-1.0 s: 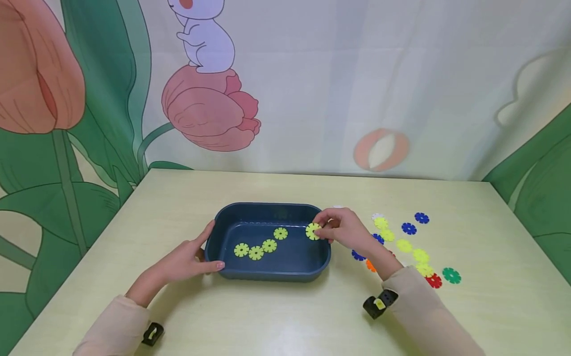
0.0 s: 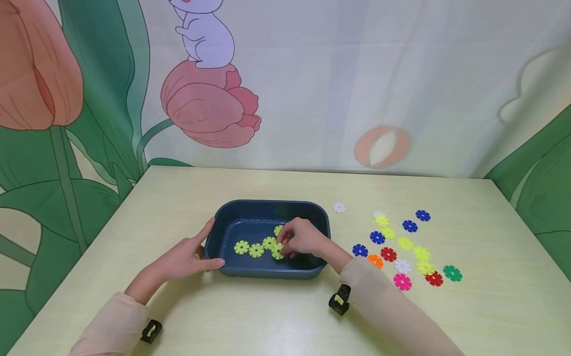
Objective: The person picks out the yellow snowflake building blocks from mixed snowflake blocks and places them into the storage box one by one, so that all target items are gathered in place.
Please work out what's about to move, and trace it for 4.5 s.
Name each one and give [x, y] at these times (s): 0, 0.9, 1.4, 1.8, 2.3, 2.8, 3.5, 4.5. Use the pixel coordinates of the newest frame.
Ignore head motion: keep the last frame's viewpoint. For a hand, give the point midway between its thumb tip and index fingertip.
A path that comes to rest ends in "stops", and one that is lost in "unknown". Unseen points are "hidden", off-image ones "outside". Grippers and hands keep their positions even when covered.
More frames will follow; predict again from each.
right hand: [280, 243] [283, 232] [298, 229] [318, 227] [353, 230] [387, 242] [409, 259] [412, 257]

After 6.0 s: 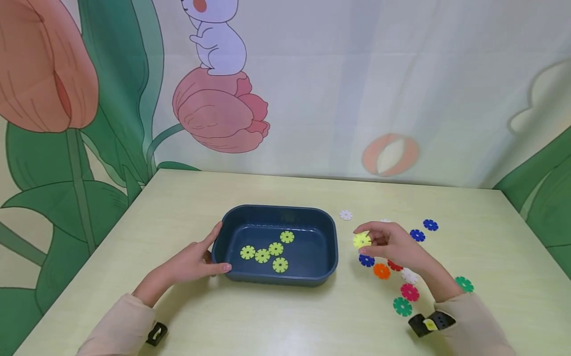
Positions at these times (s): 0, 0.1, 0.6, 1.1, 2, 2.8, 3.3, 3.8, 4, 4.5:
yellow snowflake block: [361, 240] [354, 238] [321, 233] [296, 238] [289, 253] stops
right hand: [351, 238] [343, 237] [314, 231] [290, 236] [289, 243] [315, 233] [346, 234] [371, 238] [377, 238] [383, 237]

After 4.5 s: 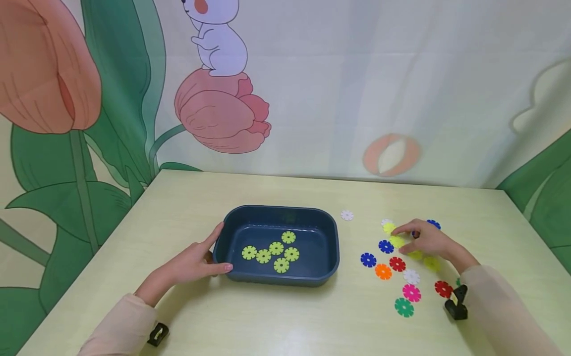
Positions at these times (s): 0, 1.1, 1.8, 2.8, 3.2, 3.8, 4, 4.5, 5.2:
yellow snowflake block: [397, 241] [390, 232] [344, 228] [278, 231] [272, 234] [265, 238] stops
right hand: [385, 237] [380, 223] [338, 219] [280, 223] [276, 227] [272, 229] [273, 228] [279, 226] [294, 225]

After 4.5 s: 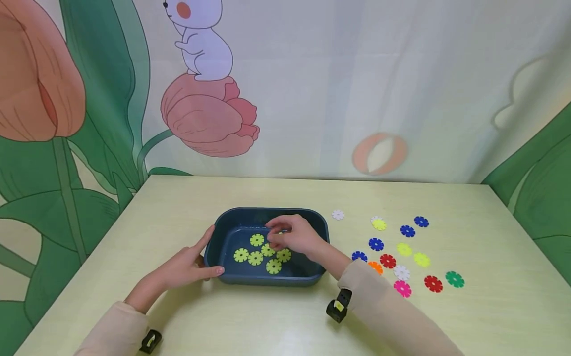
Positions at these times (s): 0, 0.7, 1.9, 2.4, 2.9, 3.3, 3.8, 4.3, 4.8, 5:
yellow snowflake block: [379, 224] [379, 224] [379, 224] [379, 224] [378, 225] [376, 224] [377, 225] [376, 225] [362, 223] [352, 223]
right hand: [269, 228] [284, 226] [355, 230] [369, 229] [372, 221] [370, 220] [370, 221] [372, 218] [359, 215] [350, 215]

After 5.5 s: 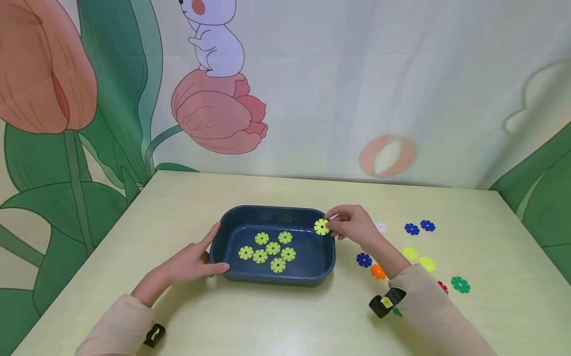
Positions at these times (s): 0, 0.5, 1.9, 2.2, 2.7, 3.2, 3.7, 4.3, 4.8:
yellow snowflake block: [322, 226] [286, 233] [240, 265] stops
right hand: [322, 218] [288, 223] [245, 254] [247, 251] [255, 251] [283, 246] [321, 243] [372, 247] [400, 248]

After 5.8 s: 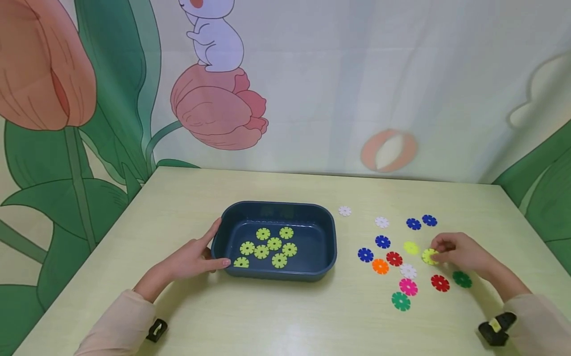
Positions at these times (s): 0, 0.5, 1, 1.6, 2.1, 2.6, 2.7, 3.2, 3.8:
yellow snowflake block: [430, 256] [405, 241] [362, 230] [315, 223] [282, 222] [263, 237] stops
right hand: [418, 249] [394, 233] [355, 222] [312, 217] [282, 216] [267, 220] [266, 221] [278, 220] [306, 220]

